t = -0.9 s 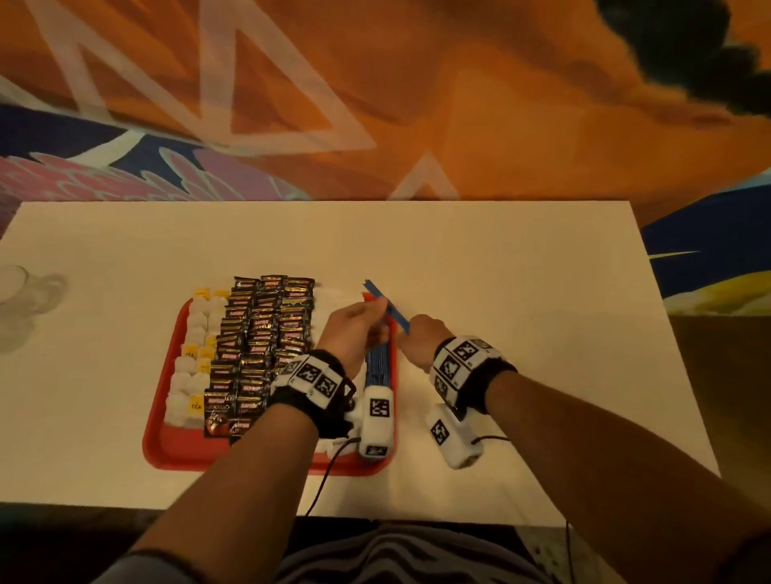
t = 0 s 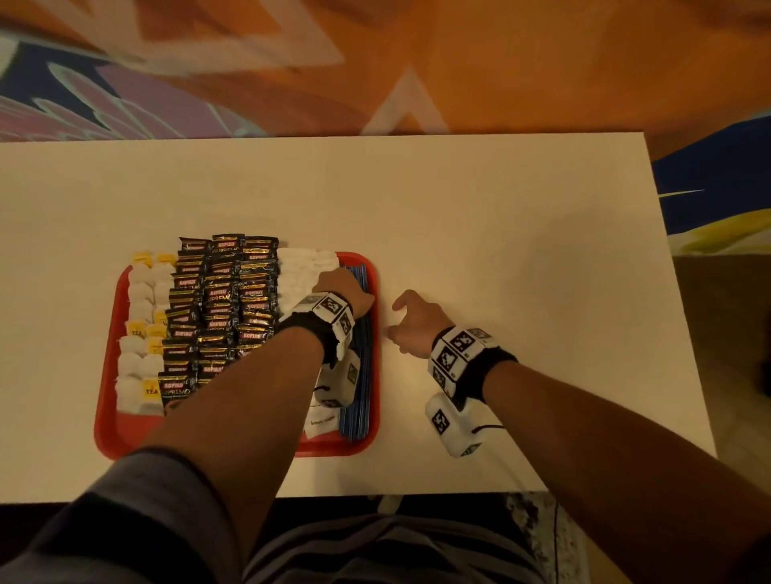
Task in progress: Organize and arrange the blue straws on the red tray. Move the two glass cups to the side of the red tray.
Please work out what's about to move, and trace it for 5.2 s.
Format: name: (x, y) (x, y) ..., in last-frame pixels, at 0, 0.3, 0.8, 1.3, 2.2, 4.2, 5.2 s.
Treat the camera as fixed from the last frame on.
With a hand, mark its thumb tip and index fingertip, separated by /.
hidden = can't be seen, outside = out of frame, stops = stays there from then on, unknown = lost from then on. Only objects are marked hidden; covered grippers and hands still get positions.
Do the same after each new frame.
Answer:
bunch of blue straws: (360, 295) (362, 302) (357, 306) (359, 308) (309, 179) stops
red tray of sachets: (239, 352) (239, 352) (239, 352) (239, 352) (239, 352) (230, 226) (236, 216)
left hand: (369, 296)/(346, 293) (352, 294)/(349, 292) (347, 327)/(349, 295) (362, 372)/(354, 298) (336, 380)/(325, 323) (84, 280)/(76, 265) (88, 274)/(82, 260)
right hand: (386, 331)/(393, 310) (375, 319)/(370, 301) (357, 326)/(357, 291) (359, 347)/(360, 299) (362, 386)/(369, 329) (322, 267)/(337, 265) (325, 254)/(333, 244)

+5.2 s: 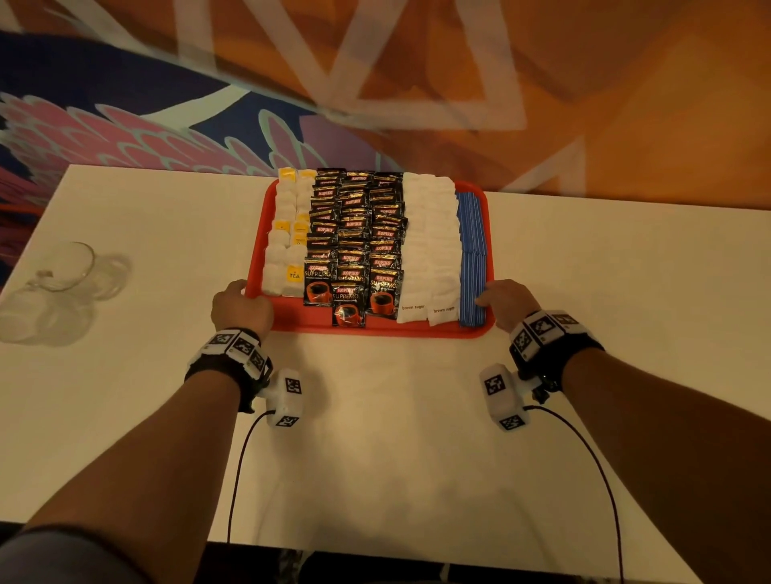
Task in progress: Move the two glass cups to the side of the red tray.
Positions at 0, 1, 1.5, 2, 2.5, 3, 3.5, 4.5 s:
red tray of sachets: (370, 255) (361, 236) stops
frosted glass cup: (21, 314) (21, 314) (21, 314) (29, 317) (21, 318) (27, 326) (25, 332) (501, 269)
clear glass cup: (67, 267) (67, 267) (67, 267) (74, 275) (78, 287) (60, 296) (63, 289) (584, 277)
left hand: (255, 299)/(244, 285) (124, 397)/(131, 397) (28, 351)/(11, 317) (60, 356)/(28, 335) (29, 355)/(8, 323) (38, 361)/(49, 359) (53, 357)/(62, 357) (504, 306)/(517, 321)
right hand: (488, 301)/(485, 291) (269, 313)/(264, 319) (131, 272)/(125, 256) (126, 298)/(119, 271) (124, 300)/(112, 253) (116, 288)/(116, 302) (114, 315)/(100, 327) (570, 318)/(563, 322)

